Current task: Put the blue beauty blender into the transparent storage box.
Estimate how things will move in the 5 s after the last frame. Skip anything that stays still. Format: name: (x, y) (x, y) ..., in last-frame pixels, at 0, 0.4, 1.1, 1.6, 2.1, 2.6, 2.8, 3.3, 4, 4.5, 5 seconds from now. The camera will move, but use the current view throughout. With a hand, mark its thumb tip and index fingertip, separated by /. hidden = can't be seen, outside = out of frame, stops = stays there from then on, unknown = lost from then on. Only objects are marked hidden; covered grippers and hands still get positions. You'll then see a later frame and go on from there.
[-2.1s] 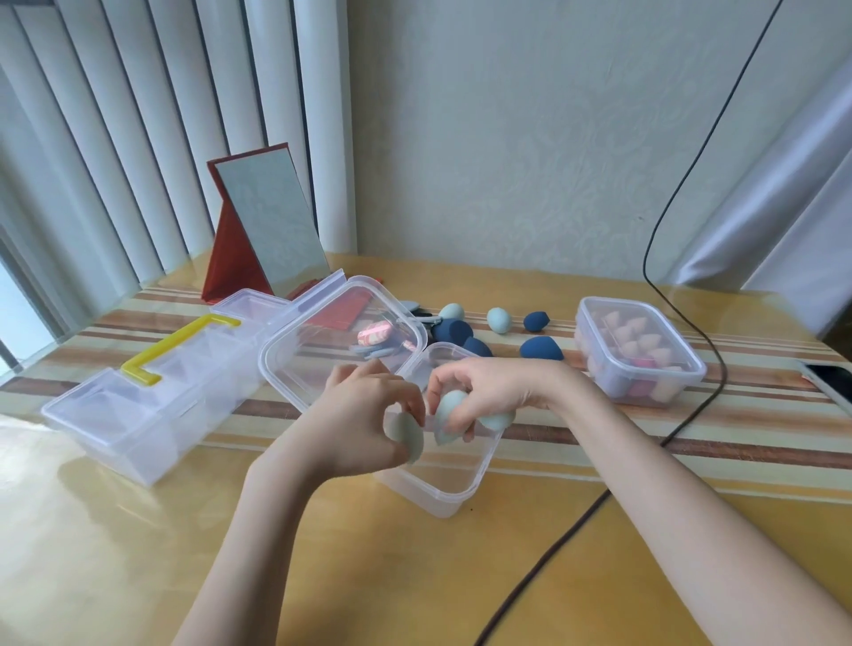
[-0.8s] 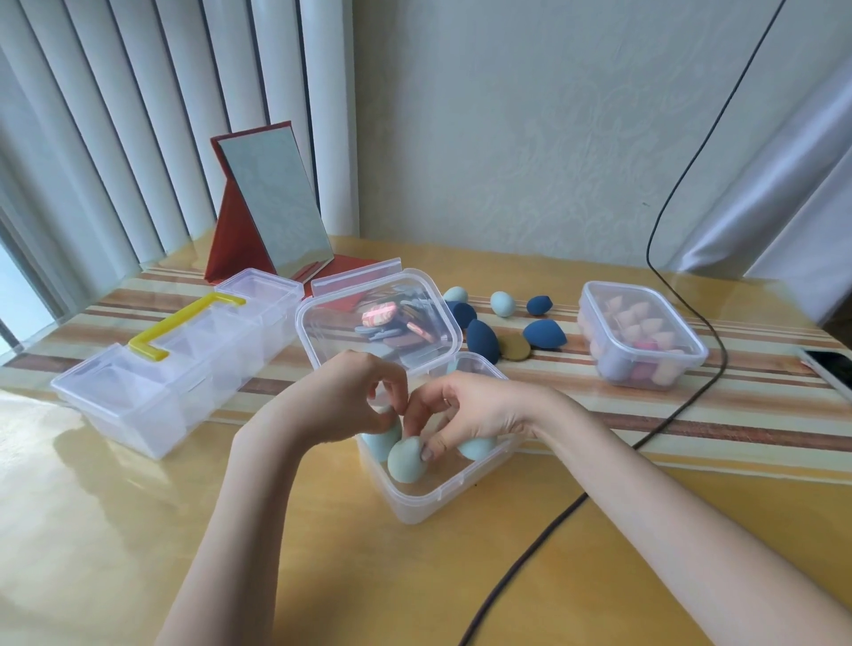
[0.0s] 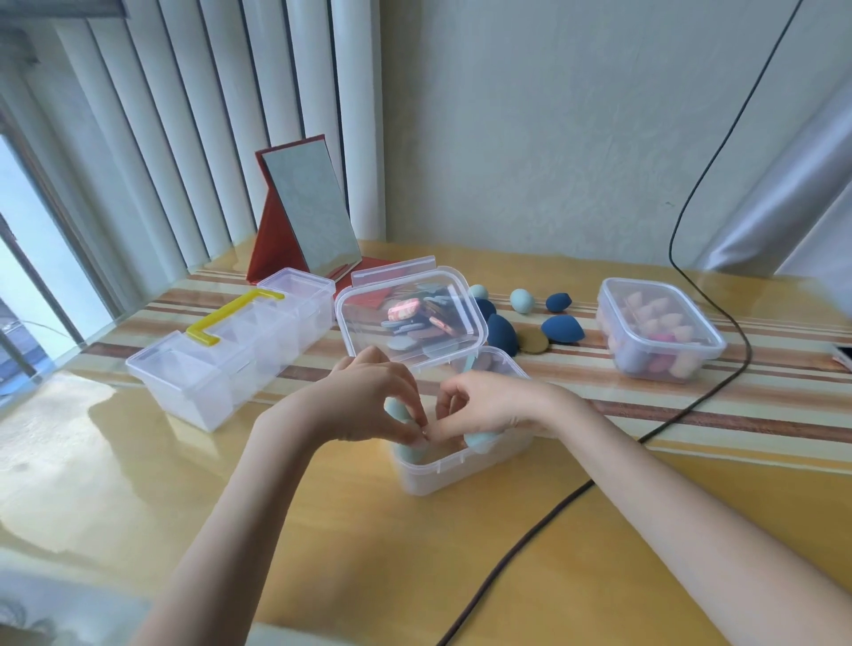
transparent storage box with hinged lid: (459, 433) (459, 435) (442, 445) stops
pale mint beauty blender: (411, 450) (405, 445) (389, 455) (380, 463) stops
pale mint beauty blender: (482, 438) (467, 449) (426, 431) (397, 418) (388, 422) (383, 432) (379, 438) (390, 429) (386, 425) (387, 420) (386, 427)
left hand: (430, 437)/(433, 423) (437, 429)/(436, 421) (408, 427)/(420, 428) (388, 416)/(426, 411) (383, 410)/(422, 406) (380, 400)/(422, 376) (393, 422)/(425, 368) (406, 464)/(437, 355) (397, 453)/(432, 351) (405, 448)/(440, 358) (420, 359)/(428, 341)
right hand: (416, 434)/(435, 421) (460, 443)/(441, 421) (392, 451)/(403, 437) (386, 456)/(430, 465) (397, 453)/(404, 458) (407, 437)/(411, 418) (395, 442)/(383, 408) (407, 437)/(387, 415) (421, 405)/(387, 408) (421, 397)/(387, 392) (457, 350)/(432, 361)

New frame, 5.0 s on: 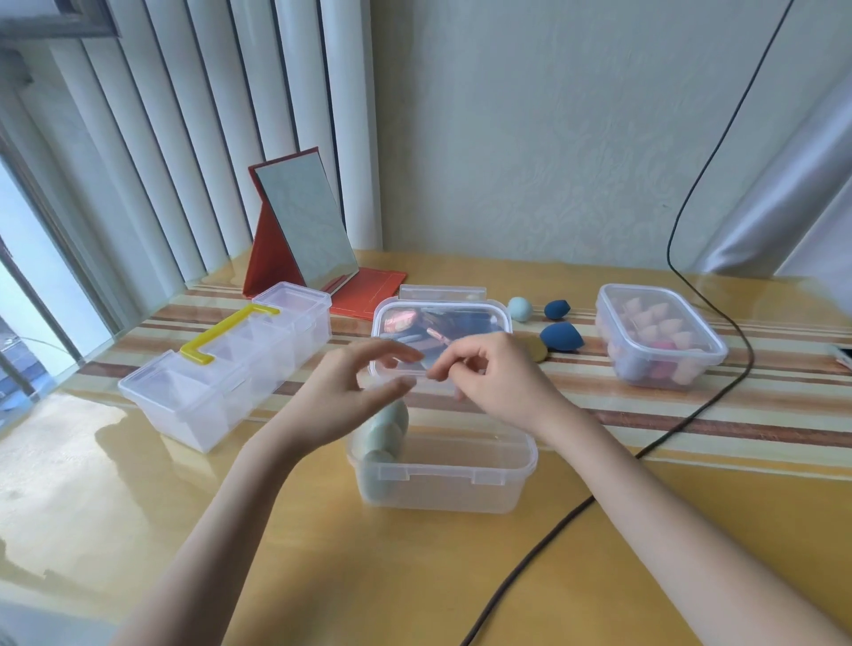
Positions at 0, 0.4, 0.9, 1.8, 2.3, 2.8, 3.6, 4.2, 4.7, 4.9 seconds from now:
pale mint beauty blender: (516, 314) (516, 314) (516, 314) (432, 274) (448, 306) (442, 362) (420, 357) (420, 364) (400, 356) (404, 360)
pale mint beauty blender: (519, 309) (519, 309) (478, 297) (410, 277) (428, 310) (418, 366) (391, 366) (399, 375) (379, 372) (386, 375)
small dark blue beauty blender: (556, 309) (556, 309) (556, 309) (556, 309) (544, 308) (475, 387) (428, 415) (442, 435) (426, 427) (420, 423)
left hand: (416, 376)/(424, 356) (414, 322)/(420, 320) (430, 282)/(438, 282) (436, 282)/(437, 271) (448, 322)/(462, 306) (440, 383)/(449, 359) (424, 371)/(414, 329) (429, 379)/(421, 342) (412, 367)/(396, 334) (418, 370)/(403, 336)
right hand: (454, 364)/(429, 377) (544, 279)/(522, 272) (497, 305)/(463, 289) (448, 283)/(440, 257) (546, 311)/(536, 305) (467, 398)/(451, 387) (428, 420)/(427, 396) (435, 446)/(422, 424) (432, 430)/(425, 416) (434, 424)/(423, 412)

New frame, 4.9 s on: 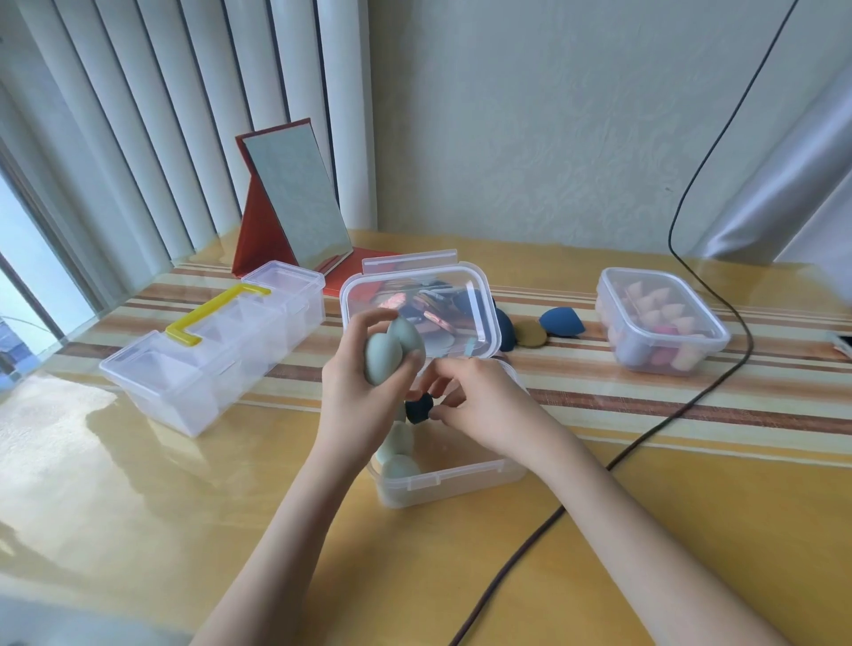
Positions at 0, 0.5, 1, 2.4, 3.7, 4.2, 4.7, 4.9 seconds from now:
pale mint beauty blender: (405, 342) (410, 347) (412, 347) (423, 356) (433, 446) (422, 444) (416, 454) (411, 443)
pale mint beauty blender: (383, 358) (388, 358) (390, 359) (408, 367) (395, 409) (397, 410) (423, 385) (419, 391)
left hand: (417, 353)/(401, 318) (423, 359)/(410, 325) (425, 360)/(412, 328) (434, 373)/(424, 340) (415, 436)/(414, 412) (395, 435)/(404, 416) (441, 419)/(424, 380) (421, 419)/(419, 380)
right hand: (431, 409)/(421, 397) (417, 422)/(406, 391) (422, 422)/(412, 392) (448, 380)/(424, 393) (437, 441)/(418, 419) (427, 431)/(416, 414) (423, 424)/(417, 402) (447, 411)/(419, 397)

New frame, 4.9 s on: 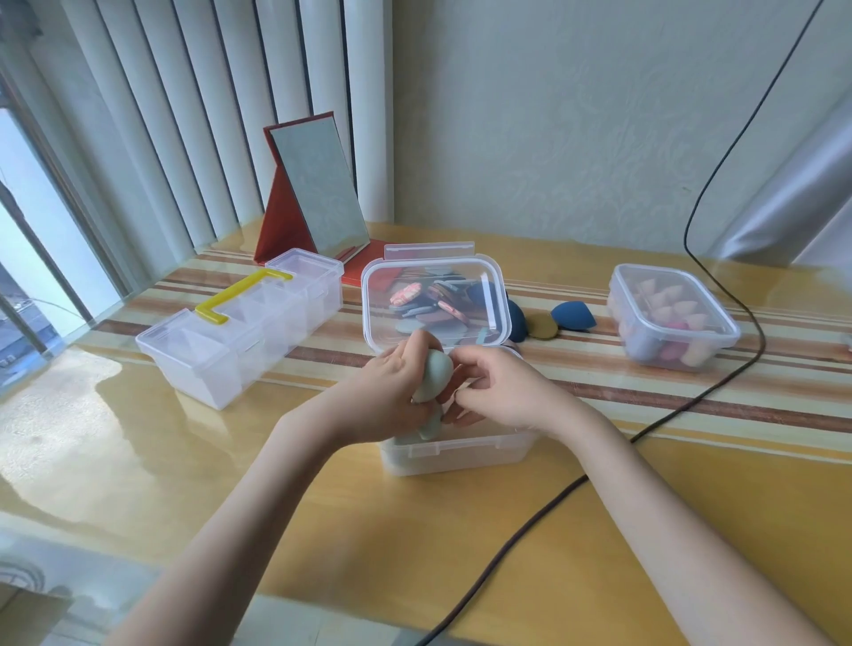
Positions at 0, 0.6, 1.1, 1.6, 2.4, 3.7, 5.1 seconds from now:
pale mint beauty blender: (429, 422) (429, 422) (429, 422) (429, 422) (436, 410) (420, 407) (437, 387)
pale mint beauty blender: (433, 374) (452, 401) (439, 430) (444, 438) (455, 444) (424, 438) (437, 416)
left hand: (434, 400)/(434, 363) (431, 400)/(428, 364) (424, 392)/(432, 367) (373, 373)/(415, 354) (420, 380)/(432, 369) (421, 401)/(433, 384) (383, 303)/(375, 304)
right hand: (459, 394)/(432, 380) (462, 408)/(448, 387) (441, 437)/(427, 418) (445, 420)/(446, 405) (439, 421)/(430, 380) (423, 438)/(424, 426) (473, 309)/(486, 260)

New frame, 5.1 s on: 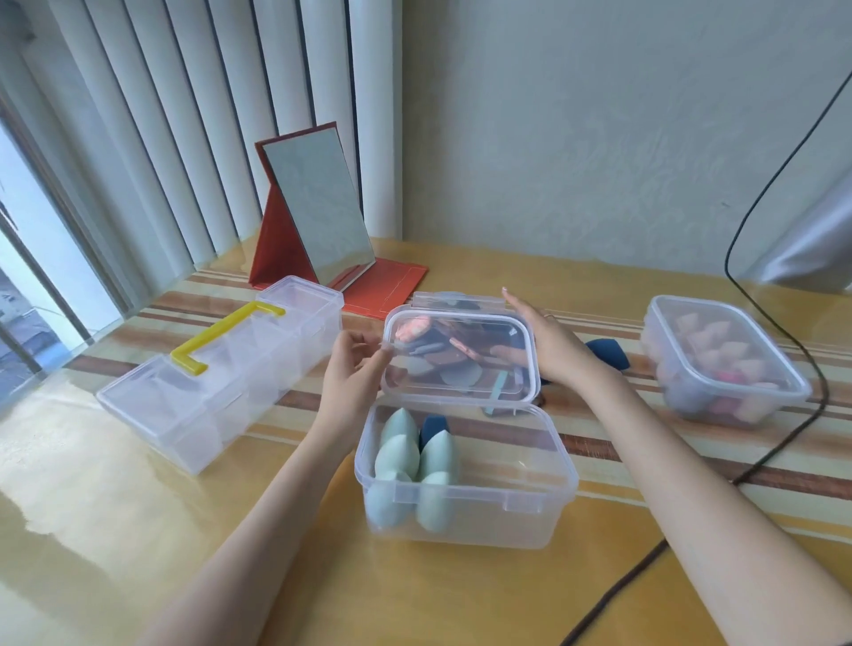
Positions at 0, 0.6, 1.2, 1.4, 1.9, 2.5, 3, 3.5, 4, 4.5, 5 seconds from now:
dark blue beauty blender: (606, 354) (570, 346) (596, 258) (501, 316) (518, 338) (502, 378) (495, 368) (499, 399) (483, 462) (491, 457) (485, 464)
dark blue beauty blender: hidden (588, 380) (609, 315) (543, 361) (558, 385) (544, 417) (543, 419) (552, 432) (545, 469) (523, 477) (536, 471)
dark blue beauty blender: hidden hidden (576, 298) (466, 354) (446, 376) (450, 384) (434, 373) (443, 386) (436, 382) (472, 422) (470, 423)
left hand: (387, 344)/(378, 345) (388, 345)/(377, 346) (399, 344)/(384, 335) (450, 344)/(443, 303) (452, 356)/(477, 337) (478, 398)/(488, 352) (489, 380)/(468, 354) (492, 406)/(472, 370) (474, 388)/(462, 365) (497, 469)/(494, 379) (487, 471)/(495, 386)
right hand: (489, 347)/(504, 289) (562, 353)/(562, 334) (590, 272)/(598, 244) (500, 328)/(496, 298) (521, 350)/(512, 308) (497, 358)/(495, 345) (491, 353)/(497, 356) (489, 384)/(491, 361) (474, 463)/(473, 426) (482, 469)/(480, 418) (503, 484)/(497, 432)

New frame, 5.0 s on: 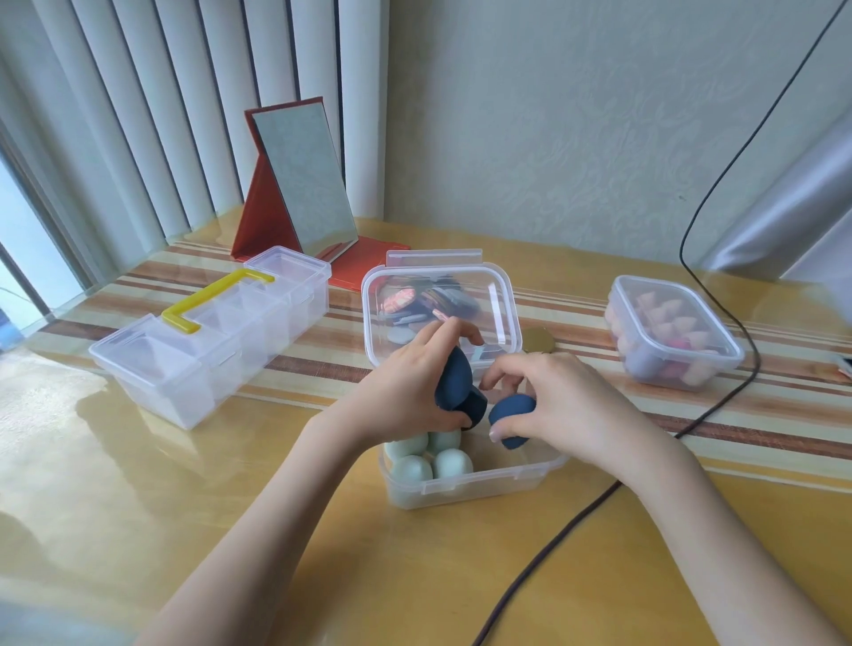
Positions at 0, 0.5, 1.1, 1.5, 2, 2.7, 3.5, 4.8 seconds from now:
dark blue beauty blender: (513, 418) (521, 406) (481, 429) (480, 434) (481, 438) (471, 417) (472, 428) (480, 429)
dark blue beauty blender: (454, 378) (453, 379) (453, 378) (454, 365) (465, 389) (505, 445) (507, 453) (487, 460)
left hand: (469, 420)/(477, 344) (465, 418)/(474, 348) (464, 413)/(476, 350) (481, 402)/(475, 342) (482, 430)/(475, 368) (485, 424)/(503, 383) (485, 468)/(486, 444) (459, 453)/(472, 442)
right hand: (483, 429)/(478, 385) (499, 420)/(503, 399) (484, 413)/(483, 410) (474, 418)/(488, 393) (464, 387)/(482, 370) (506, 454)/(473, 435) (495, 464)/(495, 453) (505, 434)/(502, 425)

